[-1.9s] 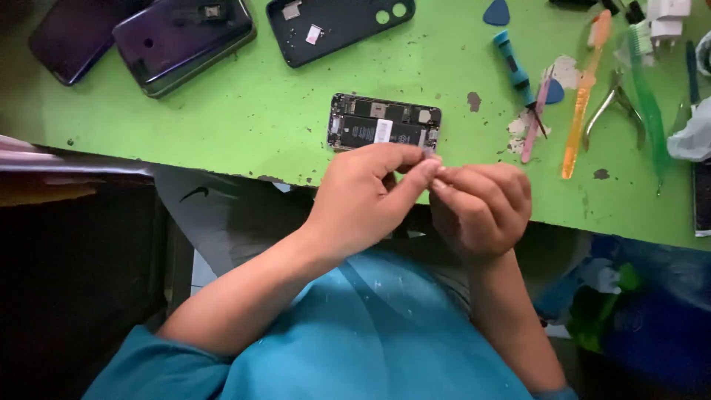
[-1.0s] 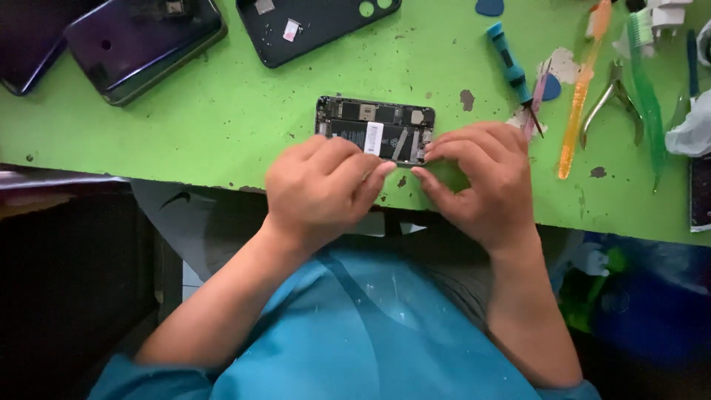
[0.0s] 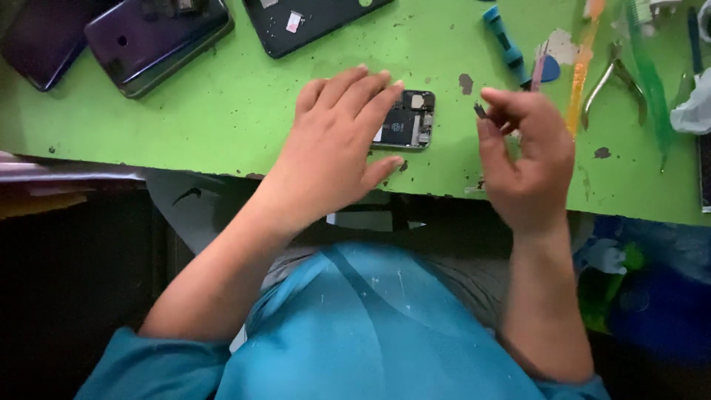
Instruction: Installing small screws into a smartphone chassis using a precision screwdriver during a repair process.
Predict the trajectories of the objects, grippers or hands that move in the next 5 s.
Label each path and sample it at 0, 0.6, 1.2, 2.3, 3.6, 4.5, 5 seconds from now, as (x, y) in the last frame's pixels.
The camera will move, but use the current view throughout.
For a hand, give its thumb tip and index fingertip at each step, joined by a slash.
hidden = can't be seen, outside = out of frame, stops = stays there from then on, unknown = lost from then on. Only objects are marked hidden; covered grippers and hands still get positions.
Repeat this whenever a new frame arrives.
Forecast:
open smartphone chassis: (378, 118) (379, 116) (389, 123) (397, 130) (380, 119) (404, 146) (408, 154)
small metal bracket strip: (481, 112) (453, 122) (466, 91) (460, 101) (447, 109) (450, 112) (444, 128)
left hand: (401, 162)/(398, 85) (403, 148)/(401, 76) (405, 106)/(403, 83) (402, 106)/(394, 72) (392, 163)/(418, 71) (388, 131)/(421, 113) (420, 141)/(423, 133)
right hand: (486, 118)/(486, 101) (456, 135)/(460, 129) (472, 112)/(466, 85) (455, 118)/(461, 95) (460, 110)/(469, 100) (468, 112)/(494, 71) (455, 123)/(484, 43)

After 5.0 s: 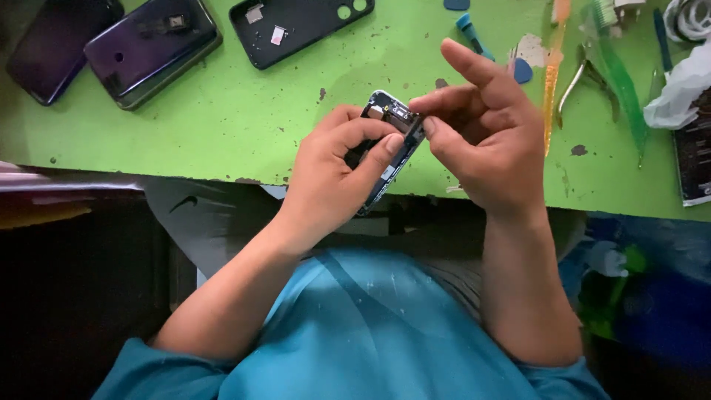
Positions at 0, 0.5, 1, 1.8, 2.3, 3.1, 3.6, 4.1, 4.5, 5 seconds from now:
open smartphone chassis: (383, 153) (372, 138) (372, 140) (323, 143) (340, 156) (349, 169) (350, 171) (348, 164) stops
small metal bracket strip: (414, 128) (404, 118) (403, 118) (391, 97) (397, 95) (352, 133) (353, 132) (361, 127) stops
left hand: (395, 141)/(400, 135) (386, 135)/(388, 132) (388, 141)/(392, 130) (326, 137)/(286, 76) (333, 148)/(321, 89) (341, 162)/(334, 108) (336, 147)/(338, 112) (343, 122)/(344, 105) (345, 128)/(343, 108) (344, 137)/(340, 110)
right hand: (428, 124)/(449, 48) (419, 121)/(419, 108) (409, 125)/(406, 122) (397, 100)/(372, 100) (401, 109)/(400, 96) (379, 140)/(365, 133) (375, 142)/(366, 132) (421, 130)/(423, 109) (389, 150)/(387, 124) (373, 134)/(379, 127)

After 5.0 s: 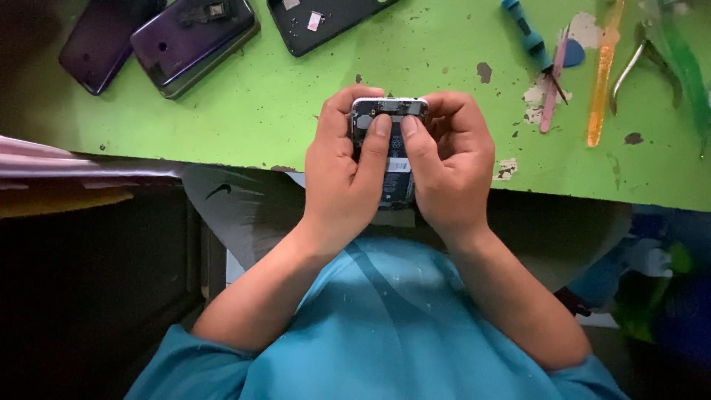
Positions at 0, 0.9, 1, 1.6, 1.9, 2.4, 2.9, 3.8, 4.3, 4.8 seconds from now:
open smartphone chassis: (389, 153) (390, 108) (392, 102) (380, 100) (376, 105) stops
small metal bracket strip: (399, 119) (428, 98) (425, 101) (419, 103) stops
left hand: (381, 123)/(377, 96) (426, 87)/(432, 36) (422, 90)/(430, 29) (397, 124)/(399, 102) (397, 123)/(406, 104) (389, 116)/(408, 100) (400, 110)/(406, 93) (383, 104)/(407, 91) (390, 102)/(408, 89) (392, 113)/(411, 103)
right hand: (410, 120)/(416, 113) (429, 127)/(447, 95) (429, 115)/(447, 101) (433, 115)/(444, 99) (439, 115)/(442, 105) (436, 114)/(440, 105) (434, 117)/(444, 110) (433, 116)/(447, 116) (434, 112)/(446, 114) (436, 111)/(439, 98)

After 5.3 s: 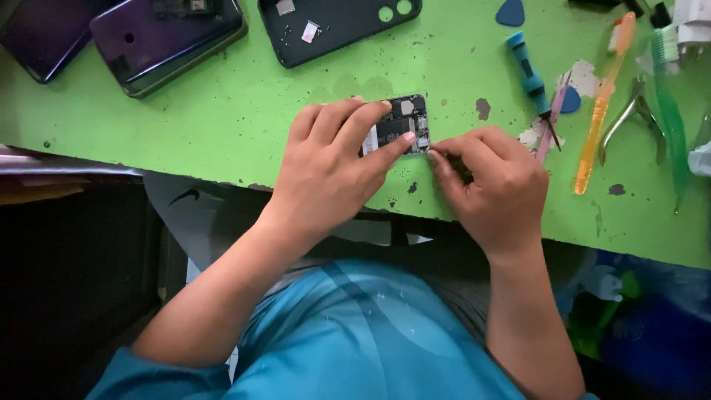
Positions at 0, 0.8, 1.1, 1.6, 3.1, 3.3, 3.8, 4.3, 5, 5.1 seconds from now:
blue precision screwdriver: (533, 84) (580, 19) (517, 67) (494, 81) (498, 87) (499, 87) (495, 86) (527, 65) (572, 122) (570, 122)
left hand: (386, 148)/(407, 136) (297, 76)/(273, 39) (292, 67)/(267, 33) (316, 80)/(284, 36) (271, 25)/(287, 32) (274, 17)/(280, 31) (278, 17)/(273, 20) outside/(287, 17) (426, 118)/(442, 127) (428, 118)/(445, 126)
right hand: (433, 147)/(441, 149) (552, 51)/(575, 43) (488, 72)/(541, 37) (461, 91)/(562, 52) (464, 99)/(558, 62) (466, 98)/(559, 62) (461, 99)/(550, 63) (499, 64)/(630, 22) (526, 113)/(706, 121) (525, 112)/(701, 127)

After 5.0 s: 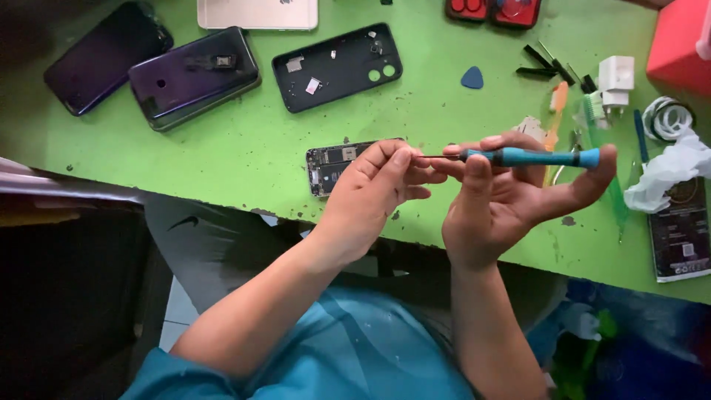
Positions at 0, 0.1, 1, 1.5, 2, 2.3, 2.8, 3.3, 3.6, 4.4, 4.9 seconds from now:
blue precision screwdriver: (515, 158) (514, 158) (508, 161) (493, 148) (447, 131) (436, 132) (432, 135) (431, 138) (429, 138) (429, 139) (463, 164)
left hand: (405, 153)/(418, 160) (407, 153)/(421, 159) (399, 153)/(426, 157) (382, 191)/(378, 174) (397, 213)/(395, 170) (398, 209)/(392, 167) (398, 209)/(394, 167) (399, 211)/(395, 166) (398, 211)/(394, 166) (399, 213)/(394, 165) (390, 200)/(392, 168)
right hand: (482, 151)/(603, 157) (482, 150)/(600, 161) (475, 153)/(596, 168) (460, 147)/(557, 138) (425, 135)/(482, 113) (416, 139)/(466, 117) (413, 143)/(459, 122) (412, 145)/(456, 129) (410, 146)/(454, 127) (411, 146)/(455, 129) (443, 164)/(505, 153)

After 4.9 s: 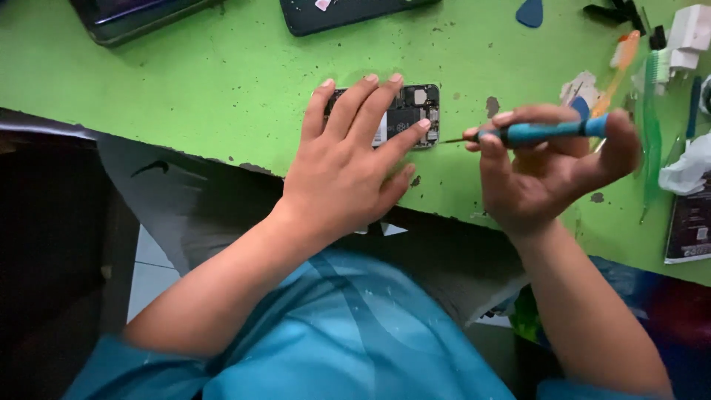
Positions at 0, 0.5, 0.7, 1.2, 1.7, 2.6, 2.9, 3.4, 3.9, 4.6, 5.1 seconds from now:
blue precision screwdriver: (527, 133) (506, 138) (505, 136) (496, 138) (492, 140) (499, 142) (515, 138) (500, 137) (493, 133) (462, 145) (486, 137)
left hand: (413, 166)/(422, 125) (405, 133)/(421, 120) (402, 133)/(422, 118) (396, 128)/(421, 118) (392, 130)/(421, 118) (399, 131)/(422, 116) (398, 131)/(421, 116) (394, 132)/(421, 120) (405, 130)/(420, 120) (399, 148)/(417, 125) (399, 150)/(418, 127)
right hand: (490, 127)/(606, 128) (470, 143)/(570, 137) (471, 143)/(569, 130) (461, 152)/(554, 135) (460, 152)/(548, 138) (465, 154)/(563, 142) (480, 145)/(586, 138) (467, 145)/(554, 137) (499, 139)/(558, 130) (467, 143)/(552, 162) (468, 152)/(501, 106)

